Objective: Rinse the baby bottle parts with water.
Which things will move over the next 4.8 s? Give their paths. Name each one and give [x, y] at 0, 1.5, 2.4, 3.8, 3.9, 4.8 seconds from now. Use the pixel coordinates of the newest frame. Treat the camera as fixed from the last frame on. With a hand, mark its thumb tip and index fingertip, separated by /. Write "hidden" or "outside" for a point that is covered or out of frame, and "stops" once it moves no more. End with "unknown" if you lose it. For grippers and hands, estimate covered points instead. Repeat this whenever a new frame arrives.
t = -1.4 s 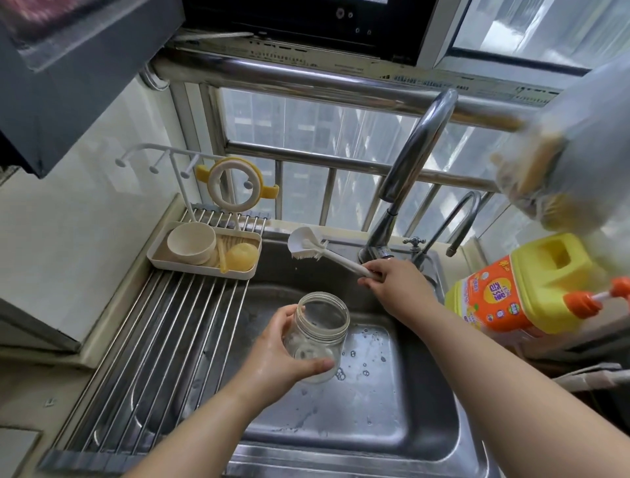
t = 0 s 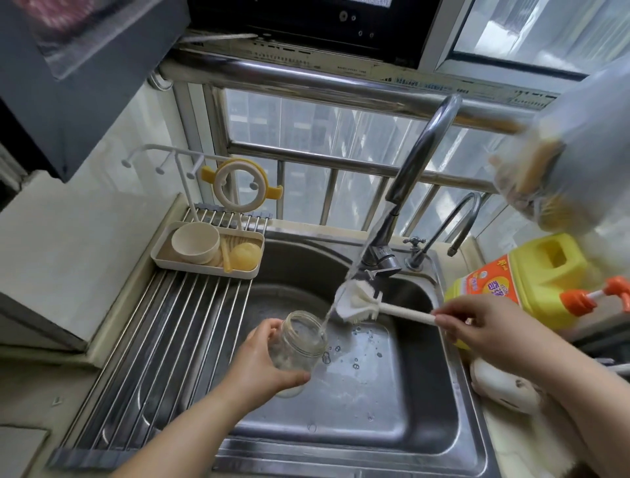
clear baby bottle: [296, 350] [302, 362] [302, 337] [304, 347] [303, 352] [308, 349]
white long-handled bottle brush: [394, 310] [331, 353] [337, 328] [330, 345] stops
left hand: [312, 377]/[292, 323] [316, 392]/[298, 333] [315, 362]/[286, 308] [312, 368]/[282, 308] [308, 377]/[290, 314] [316, 370]/[293, 313]
right hand: [431, 319]/[430, 328] [339, 337]/[351, 340] [346, 313]/[359, 319] [334, 331]/[349, 336] [338, 330]/[351, 335] [339, 326]/[357, 333]

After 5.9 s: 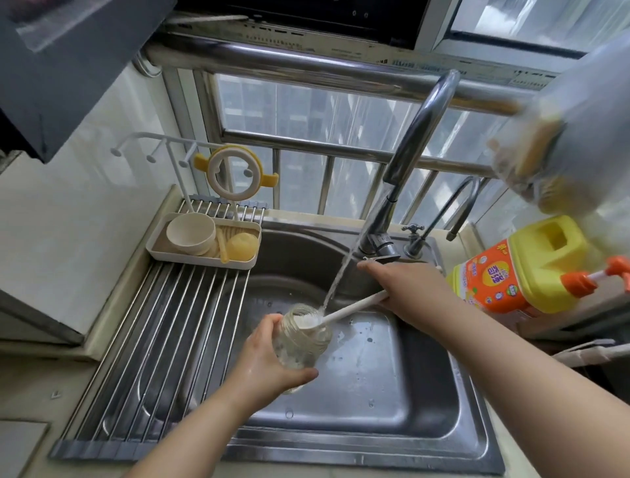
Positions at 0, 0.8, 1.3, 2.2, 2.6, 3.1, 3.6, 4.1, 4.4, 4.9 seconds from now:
clear baby bottle: [299, 342] [301, 329] [300, 328] [311, 329] [305, 345] [306, 352] [276, 345] [273, 342] [278, 339] [273, 327]
white long-handled bottle brush: [349, 309] [351, 293] [351, 296] [347, 322] [347, 321] [345, 344] [376, 335] [364, 326] [362, 333] [363, 327]
left hand: [320, 374]/[292, 319] [324, 364]/[297, 309] [323, 363]/[296, 309] [330, 368]/[309, 305] [327, 381]/[301, 321] [323, 389]/[302, 326] [284, 371]/[273, 309] [281, 367]/[277, 295] [270, 362]/[277, 296] [251, 327]/[281, 284]
right hand: [371, 291]/[354, 259] [367, 290]/[351, 265] [359, 262]/[368, 263] [360, 310]/[357, 309] [362, 306]/[366, 305] [353, 332]/[366, 331] [396, 329]/[409, 337] [388, 330]/[397, 342] [385, 339]/[396, 353] [388, 334]/[401, 350]

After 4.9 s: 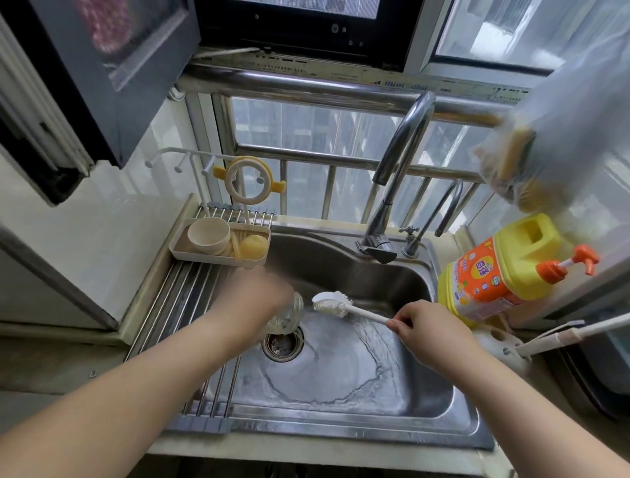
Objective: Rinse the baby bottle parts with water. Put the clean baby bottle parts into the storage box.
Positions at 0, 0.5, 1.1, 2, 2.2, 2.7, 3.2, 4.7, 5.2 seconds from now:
clear baby bottle: [282, 313] [223, 297] [199, 267] [206, 233] [210, 229] [213, 224] [212, 226] hidden hidden
white long-handled bottle brush: [361, 312] [316, 296] [292, 267] [293, 257] [286, 253] [291, 256] [287, 260] [584, 293] [563, 307]
left hand: [264, 313]/[289, 276] [243, 306]/[214, 269] [221, 284]/[192, 252] [224, 250]/[196, 221] [225, 243]/[199, 220] [226, 234]/[196, 217] [216, 245]/[189, 225] [425, 335]/[430, 331] [420, 334]/[424, 330]
right hand: [382, 317]/[394, 332] [345, 303]/[355, 316] [326, 285]/[328, 295] [328, 287]/[327, 294] [322, 283]/[320, 292] [325, 286]/[322, 293] [320, 294]/[315, 298] [539, 306]/[538, 312] [525, 327]/[524, 332]

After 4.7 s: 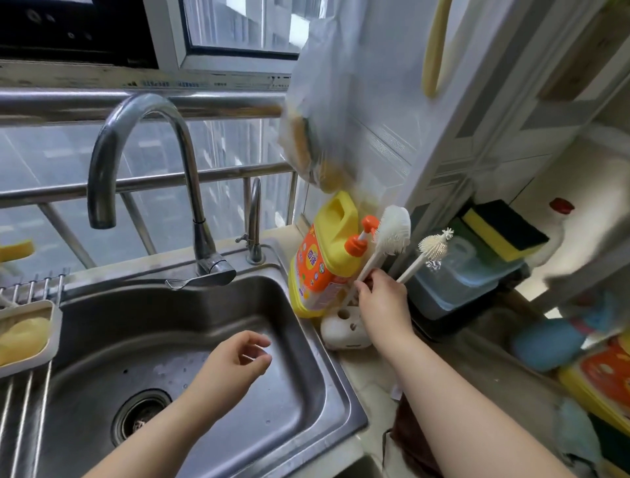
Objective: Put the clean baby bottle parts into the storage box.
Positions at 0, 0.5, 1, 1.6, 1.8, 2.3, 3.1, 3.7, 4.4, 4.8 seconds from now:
white long-handled bottle brush: [373, 262] [369, 278] stops
yellow dish soap jug with orange pump: [327, 256] [327, 256] [327, 256] [327, 256] [327, 256] [327, 256] [329, 261] [322, 261] [319, 238] [313, 232]
left hand: [267, 356]/[271, 349] [265, 354]/[268, 348] [298, 320]/[296, 301] [276, 330]/[276, 315] [228, 358]/[226, 359] [243, 378]/[239, 351] [255, 264]/[253, 241] [255, 248]/[255, 228] [221, 253]/[220, 238] [219, 265]/[219, 249]
right hand: [358, 278]/[361, 282] [357, 299]/[360, 303] [357, 293]/[360, 304] [323, 329]/[321, 324] [285, 346]/[286, 346] [300, 356]/[297, 334] [345, 205]/[352, 202] [322, 210]/[331, 222] [300, 193]/[326, 198] [302, 190]/[318, 178]

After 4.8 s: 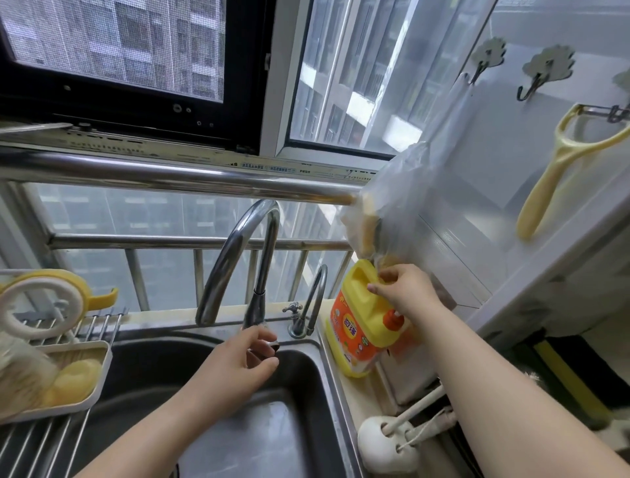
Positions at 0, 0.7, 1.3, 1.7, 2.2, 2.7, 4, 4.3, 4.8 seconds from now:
left hand: [279, 356]/[282, 338] [316, 472]/[319, 449] outside [352, 468]/outside [140, 436]/[235, 454] outside [131, 411]/[170, 397] [139, 448]/[171, 458] outside
right hand: [365, 284]/[380, 272] outside/[382, 455] outside outside [176, 431]/[173, 453] [105, 457]/[95, 476] [102, 476]/[87, 419] outside/[133, 466] outside

